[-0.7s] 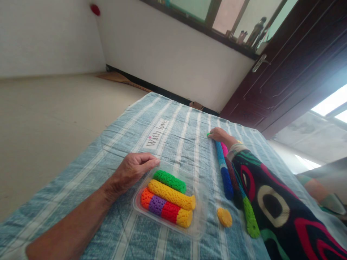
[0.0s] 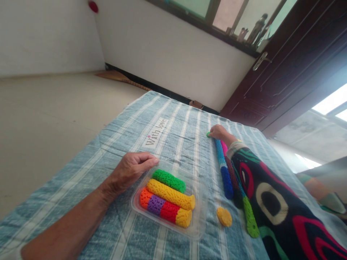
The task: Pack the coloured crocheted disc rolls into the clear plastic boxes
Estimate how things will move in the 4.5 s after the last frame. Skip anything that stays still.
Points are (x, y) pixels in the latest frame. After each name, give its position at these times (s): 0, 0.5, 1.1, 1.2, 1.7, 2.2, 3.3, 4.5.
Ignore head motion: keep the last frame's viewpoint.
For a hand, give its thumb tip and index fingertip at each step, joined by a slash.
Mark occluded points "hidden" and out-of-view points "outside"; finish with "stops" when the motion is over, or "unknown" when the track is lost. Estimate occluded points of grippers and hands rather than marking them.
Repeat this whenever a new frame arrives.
green crocheted disc: (209, 134) (201, 151) (185, 189) (185, 190) (188, 188) (187, 188) (191, 190) (191, 190)
right hand: (209, 135)/(210, 134) (202, 154)/(203, 153) (188, 189)/(189, 192) (188, 191)/(187, 192) (192, 182)/(187, 186) (193, 182)/(185, 185) (228, 211)/(223, 210) (234, 220)/(229, 219)

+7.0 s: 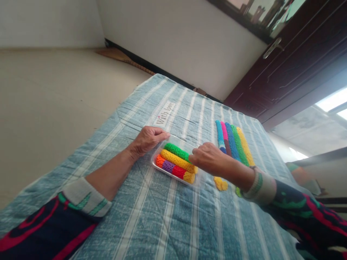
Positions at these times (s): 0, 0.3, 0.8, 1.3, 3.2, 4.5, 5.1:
small stack of yellow crocheted discs: (221, 183) (221, 183) (221, 183) (221, 183) (220, 182) (202, 160) (195, 161)
right hand: (197, 158)/(198, 164) (198, 158)/(199, 163) (196, 157)/(196, 164) (196, 156)/(195, 163) (224, 185)/(219, 182) (206, 158)/(206, 165) (203, 157)/(200, 164)

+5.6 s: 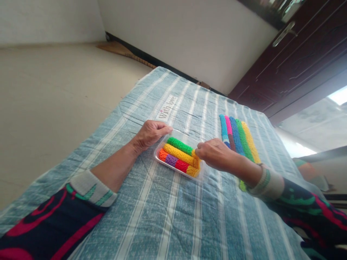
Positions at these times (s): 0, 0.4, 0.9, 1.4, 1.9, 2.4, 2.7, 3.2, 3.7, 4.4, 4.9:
left hand: (174, 130)/(171, 136) (174, 130)/(171, 136) (173, 128)/(172, 132) (179, 147)/(182, 146) (179, 146)/(180, 147) (179, 146)/(183, 147) (182, 147)/(186, 148) (178, 144)/(183, 145) (176, 145)/(179, 145) (168, 139)/(171, 141) (166, 140)/(170, 140)
right hand: (204, 153)/(203, 159) (202, 152)/(203, 158) (200, 152)/(202, 158) (200, 153)/(202, 157) (199, 150)/(201, 155) (202, 148)/(200, 154) (202, 150)/(201, 156) (194, 150)/(190, 152) (197, 151)/(192, 153) (215, 186)/(212, 197) (208, 194)/(204, 202)

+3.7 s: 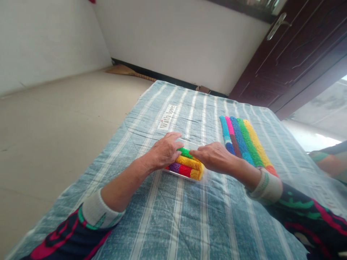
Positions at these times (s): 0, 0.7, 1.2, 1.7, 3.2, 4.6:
left hand: (178, 151)/(181, 151) (170, 147)/(174, 148) (168, 148)/(173, 147) stops
right hand: (198, 155)/(195, 158) (217, 189)/(217, 200) (214, 198)/(211, 205) (212, 198)/(209, 201) stops

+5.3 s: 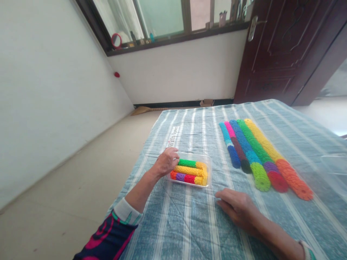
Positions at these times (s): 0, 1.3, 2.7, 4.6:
clear plastic box with crocheted rolls: (189, 171) (189, 171) (189, 171) (208, 172)
right hand: (220, 201)/(217, 203) (220, 201)/(217, 203) (220, 201)/(217, 203) (230, 173)/(237, 177)

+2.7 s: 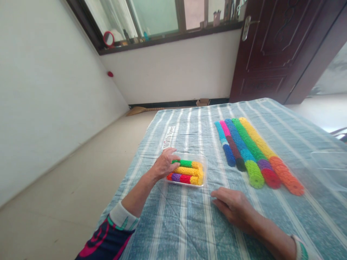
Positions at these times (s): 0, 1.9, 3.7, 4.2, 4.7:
clear plastic box with crocheted rolls: (185, 171) (202, 172) (280, 123) (286, 122) (280, 120)
right hand: (216, 201)/(213, 203) (225, 172)/(232, 177) (303, 111)/(306, 111) unknown

